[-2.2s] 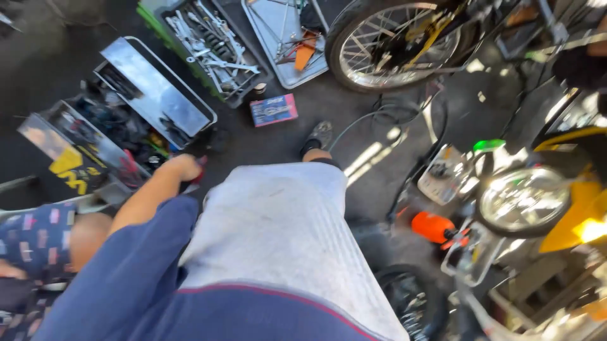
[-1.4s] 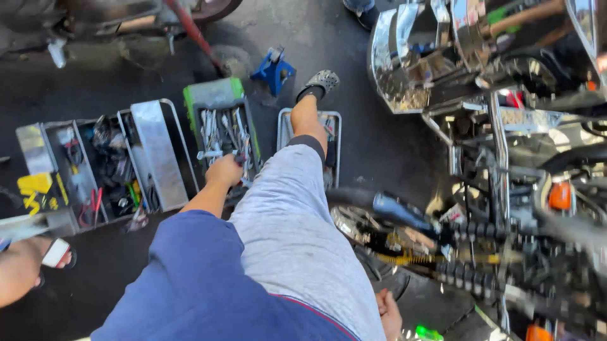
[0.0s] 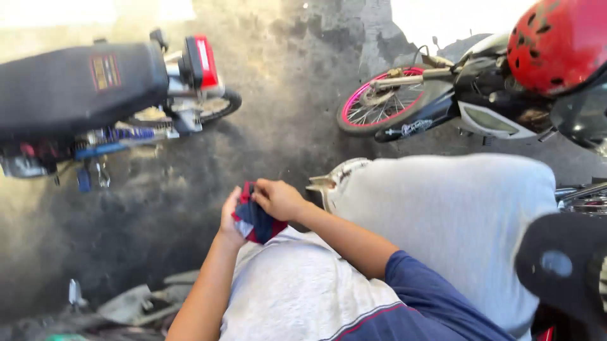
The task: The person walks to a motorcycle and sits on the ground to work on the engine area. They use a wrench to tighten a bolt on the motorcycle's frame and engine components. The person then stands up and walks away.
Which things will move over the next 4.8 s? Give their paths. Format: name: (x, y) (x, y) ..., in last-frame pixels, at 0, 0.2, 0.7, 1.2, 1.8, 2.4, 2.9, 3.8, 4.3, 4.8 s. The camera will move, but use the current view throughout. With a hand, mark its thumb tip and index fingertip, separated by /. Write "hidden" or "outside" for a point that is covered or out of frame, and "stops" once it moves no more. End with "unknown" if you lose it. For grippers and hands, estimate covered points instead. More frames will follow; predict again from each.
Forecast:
red and navy rag: (256, 216) (253, 166) outside outside outside outside outside hidden hidden hidden
left hand: (238, 184)/(265, 184) (260, 146)/(262, 146) outside outside outside outside outside outside unknown
right hand: (257, 192)/(261, 193) (262, 142)/(263, 141) outside outside outside outside outside outside outside outside

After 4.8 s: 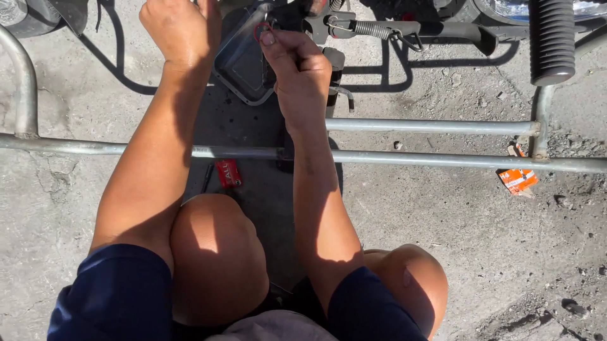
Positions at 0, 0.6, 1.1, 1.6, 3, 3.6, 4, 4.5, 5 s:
small red O-ring: (263, 30) (231, 12) (211, 8) (204, 18) (220, 24) hidden hidden hidden hidden
round black sensor switch with cable: hidden (197, 4) (206, 13) (197, 26) (208, 27) (215, 29) (217, 26) (213, 33) (226, 38)
left hand: outside/(193, 7) outside outside outside/(193, 0) (198, 25)/(196, 7) (209, 31)/(203, 12) (208, 33)/(192, 10) (210, 42)/(189, 15) (221, 46)/(223, 27)
right hand: (271, 41)/(268, 39) (240, 18)/(236, 16) (217, 9)/(215, 11) (212, 20)/(203, 16) (227, 36)/(231, 51) (235, 37)/(230, 40) (235, 39)/(233, 31) (231, 44)/(225, 23) (236, 49)/(224, 27)

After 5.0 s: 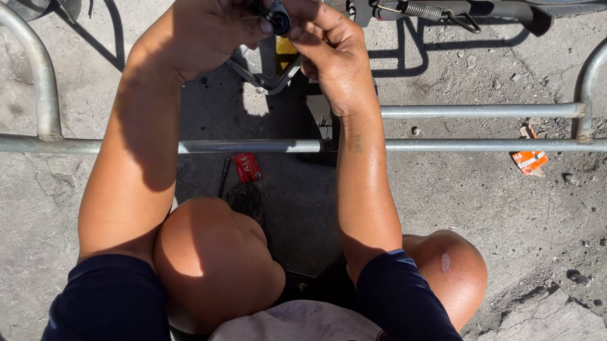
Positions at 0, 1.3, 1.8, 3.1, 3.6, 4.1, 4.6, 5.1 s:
small red O-ring: hidden (272, 31) (270, 35) hidden (250, 19) hidden hidden hidden
round black sensor switch with cable: (278, 21) (288, 28) (284, 31) (273, 19) (263, 14) outside outside hidden
left hand: (268, 29)/(274, 8) (267, 40)/(274, 32) (265, 40)/(270, 31) (262, 33)/(258, 34) (250, 31)/(252, 28) outside outside outside
right hand: (290, 32)/(281, 7) (303, 33)/(291, 7) (296, 36)/(285, 10) (284, 23)/(279, 6) (277, 14)/(273, 2) outside outside unknown

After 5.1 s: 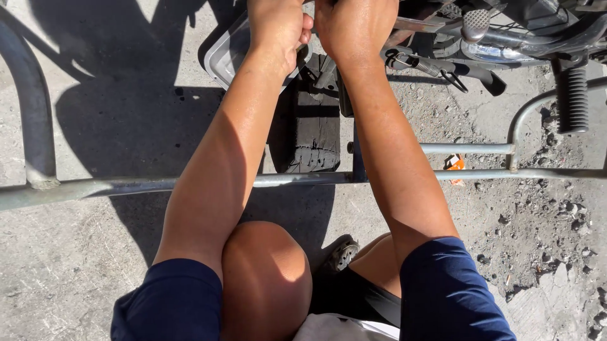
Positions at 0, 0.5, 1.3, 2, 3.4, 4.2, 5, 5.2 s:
T-handle socket wrench: hidden hidden (273, 214) (273, 214) (273, 214) (273, 214) (193, 240) (193, 244)
left hand: (292, 8)/outside (298, 12)/outside outside outside outside (193, 186)/(189, 175) (200, 256)/(190, 252) (198, 254)/(188, 254)

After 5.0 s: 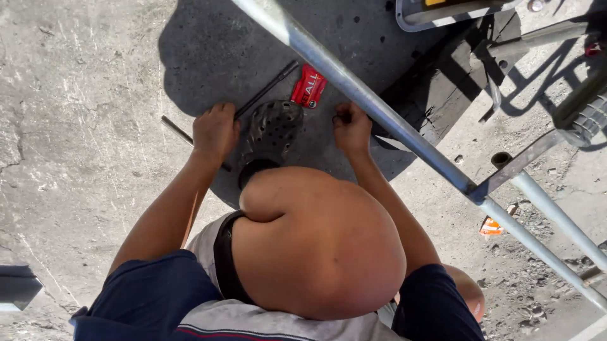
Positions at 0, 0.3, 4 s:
T-handle socket wrench: (245, 107) (241, 111) (252, 181)
left hand: (238, 126)/(232, 116) (238, 123)/(229, 115) (186, 174)/(211, 175)

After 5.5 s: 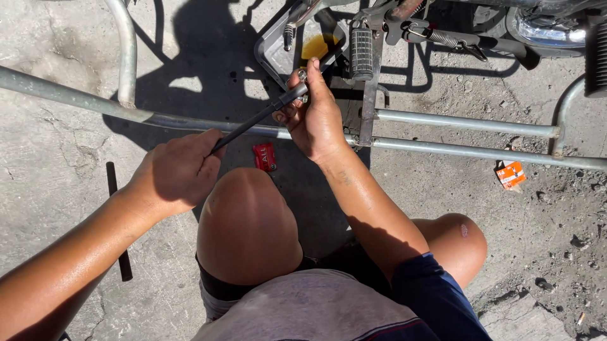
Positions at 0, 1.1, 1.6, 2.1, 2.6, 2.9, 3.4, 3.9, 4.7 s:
T-handle socket wrench: (228, 139) (280, 85) (300, 74) (319, 62) (320, 57) (319, 55) (314, 45) (314, 43) (329, 48)
left hand: (210, 155)/(213, 160) (286, 91)/(290, 102) (308, 75)/(314, 74) (321, 75)/(327, 70) (320, 74)/(329, 66) (321, 71)/(329, 59) (312, 72)/(323, 57) (313, 63)/(326, 54) (334, 38)/(345, 51)
right hand: (310, 62)/(294, 77) outside/(341, 14) outside/(338, 4) outside outside outside outside outside (352, 139)/(340, 147)

